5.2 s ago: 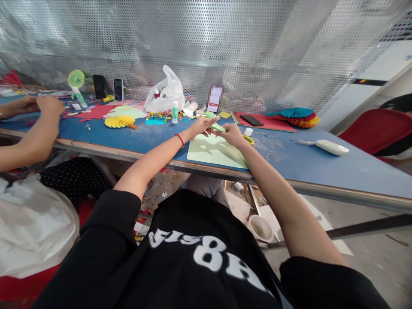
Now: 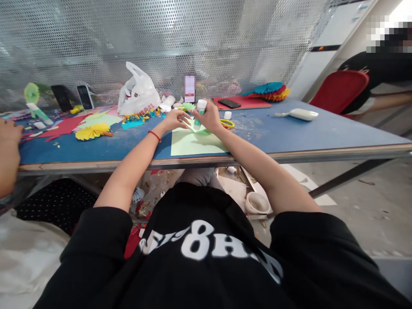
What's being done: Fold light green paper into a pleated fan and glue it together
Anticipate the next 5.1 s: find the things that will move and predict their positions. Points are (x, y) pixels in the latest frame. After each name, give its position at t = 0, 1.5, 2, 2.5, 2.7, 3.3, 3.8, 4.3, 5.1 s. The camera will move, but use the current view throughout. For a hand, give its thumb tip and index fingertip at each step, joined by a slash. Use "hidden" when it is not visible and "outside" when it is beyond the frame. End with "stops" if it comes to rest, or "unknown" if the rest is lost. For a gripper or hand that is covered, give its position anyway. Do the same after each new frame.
white and green glue stick: (200, 112) (198, 117) (208, 116) (219, 111) (221, 104) (195, 117) (204, 118) (209, 118) (204, 118)
light green pleated paper strip: (201, 129) (193, 128) (197, 129) (199, 128) (199, 128) (192, 127) (196, 131) stops
left hand: (191, 130)/(190, 120) (196, 129)/(190, 125) (193, 132)/(187, 126) (192, 129)/(189, 127) (190, 130)/(187, 128) (192, 131)/(186, 128) (191, 132)/(187, 129) (190, 132)/(187, 128) (193, 131)/(190, 127)
right hand: (188, 109)/(197, 111) (193, 119)/(197, 117) (203, 118)/(208, 116) (211, 110)/(216, 111) (211, 100)/(217, 107) (189, 125)/(194, 121) (196, 126)/(204, 122) (204, 125)/(208, 122) (195, 123)/(202, 121)

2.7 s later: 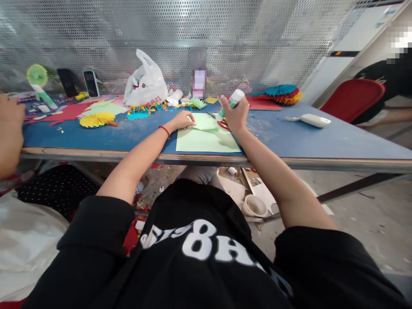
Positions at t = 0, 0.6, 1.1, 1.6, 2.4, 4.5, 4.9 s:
white and green glue stick: (232, 102) (202, 113) (212, 116) (217, 115) (213, 115) (238, 106) (249, 101)
light green pleated paper strip: (205, 125) (198, 124) (202, 128) (203, 127) (203, 127) (204, 128) (205, 107)
left hand: (196, 127)/(193, 124) (198, 128)/(193, 124) (196, 128)/(193, 125) (196, 128)/(194, 124) (200, 127)/(197, 123) (199, 122)/(198, 119) (198, 99)/(191, 104)
right hand: (221, 96)/(226, 105) (196, 121)/(201, 117) (203, 123)/(211, 119) (211, 123)/(216, 120) (203, 120)/(210, 118) (227, 101)/(227, 109) (237, 90)/(241, 99)

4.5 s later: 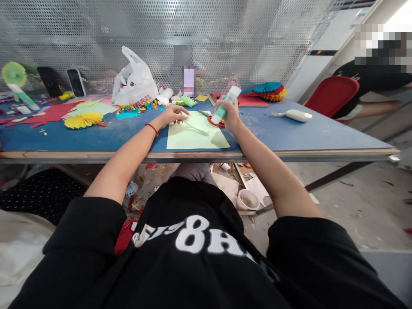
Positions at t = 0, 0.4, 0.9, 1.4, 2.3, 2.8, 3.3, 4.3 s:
white and green glue stick: (227, 103) (236, 97) (221, 102) (221, 102) (213, 107) (212, 106) (213, 105) (218, 103)
light green pleated paper strip: (194, 125) (195, 104) (200, 101) (196, 104) (196, 106) (196, 106) (199, 112) (201, 108)
left hand: (190, 119)/(188, 117) (187, 97)/(180, 102) (188, 99)/(183, 104) (191, 102)/(191, 101) (202, 112)/(199, 118) (202, 120)/(201, 119) (200, 122)/(199, 123) (199, 108)/(196, 113)
right hand: (215, 98)/(216, 107) (224, 87)/(229, 96) (203, 103)/(208, 102) (203, 104)/(208, 106) (195, 112)/(208, 113) (194, 113)/(208, 114) (194, 115)/(208, 110) (198, 106)/(208, 106)

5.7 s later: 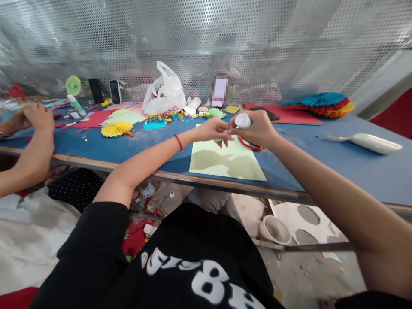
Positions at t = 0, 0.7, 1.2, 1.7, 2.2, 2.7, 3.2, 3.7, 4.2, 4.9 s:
white and green glue stick: (242, 122) (229, 100) (190, 106) (185, 109) (193, 115) stops
light green pleated paper strip: (231, 130) (229, 133) (224, 134) (220, 136) (221, 138) (222, 138) (220, 127) (214, 123) (215, 126) (219, 131)
left hand: (239, 143)/(226, 142) (241, 127)/(223, 152) (236, 126)/(216, 150) (233, 128)/(216, 152) (235, 131)/(217, 155) (235, 131)/(217, 153) (224, 117)/(224, 136) (222, 122)/(219, 121) (226, 127)/(217, 121) (225, 132)/(208, 141)
right hand: (224, 132)/(229, 128) (216, 109)/(223, 106) (198, 120)/(193, 119) (180, 120)/(174, 121) (194, 130)/(182, 128) (272, 113)/(272, 106) (283, 108)/(285, 101) (266, 105)/(263, 100) (220, 133)/(213, 125) (224, 131)/(220, 131)

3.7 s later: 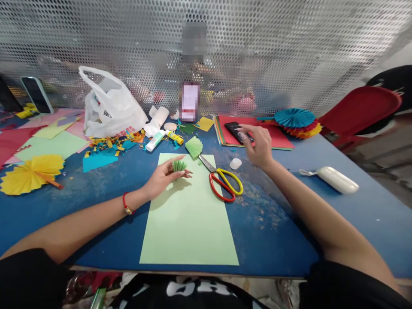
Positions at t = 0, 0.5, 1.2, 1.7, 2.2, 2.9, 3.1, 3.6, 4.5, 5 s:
light green pleated paper strip: (178, 166) (178, 175) (183, 184) (186, 182) (187, 182) (178, 166) (177, 164) (173, 165) (174, 169) (173, 174)
light green pleated paper fan: (194, 147) (194, 147) (194, 147) (194, 147) (194, 147) (194, 145) (192, 146) (196, 144) (185, 161) (183, 165)
left hand: (186, 172)/(186, 158) (190, 186)/(183, 156) (190, 188)/(170, 195) (187, 186)/(169, 196) (189, 187)/(170, 195) (182, 169)/(182, 170) (180, 165)/(179, 166) (173, 159)/(173, 151) (176, 162)/(174, 151) (183, 173)/(180, 155)
right hand: (239, 138)/(236, 130) (184, 188)/(174, 180) (188, 185)/(184, 185) (189, 182)/(192, 180) (190, 180)/(192, 180) (191, 153)/(190, 139) (196, 152)/(193, 145) (207, 144)/(203, 147) (196, 162)/(195, 168) (179, 175)/(177, 164)

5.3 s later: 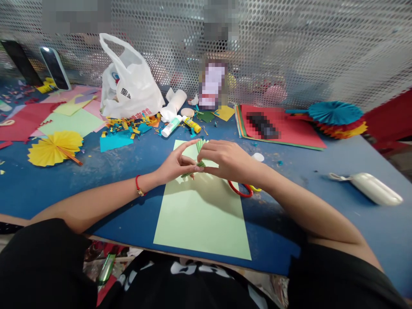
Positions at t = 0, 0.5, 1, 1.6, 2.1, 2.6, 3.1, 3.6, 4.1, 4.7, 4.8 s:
white and green glue stick: (171, 126) (171, 126) (171, 126) (171, 126) (171, 126) (171, 126) (168, 129) (198, 107) (203, 141) (201, 153) (201, 153)
light green pleated paper strip: (191, 168) (192, 161) (195, 162) (197, 167) (199, 168) (200, 168) (200, 166) (201, 164) (201, 164) (196, 167) (196, 167)
left hand: (203, 169)/(200, 143) (203, 160)/(194, 164) (199, 154)/(191, 161) (196, 172)/(193, 166) (193, 169)/(191, 164) (195, 171)/(192, 166) (194, 169)/(193, 164) stops
right hand: (198, 167)/(200, 164) (200, 167)/(208, 167) (197, 167)/(206, 170) (202, 167)/(214, 170) (212, 123)/(211, 120) (217, 91)/(211, 74) (170, 130)/(167, 132) (197, 96)/(202, 101) (185, 134)/(201, 141) (186, 154)/(200, 155) (187, 155)/(200, 156)

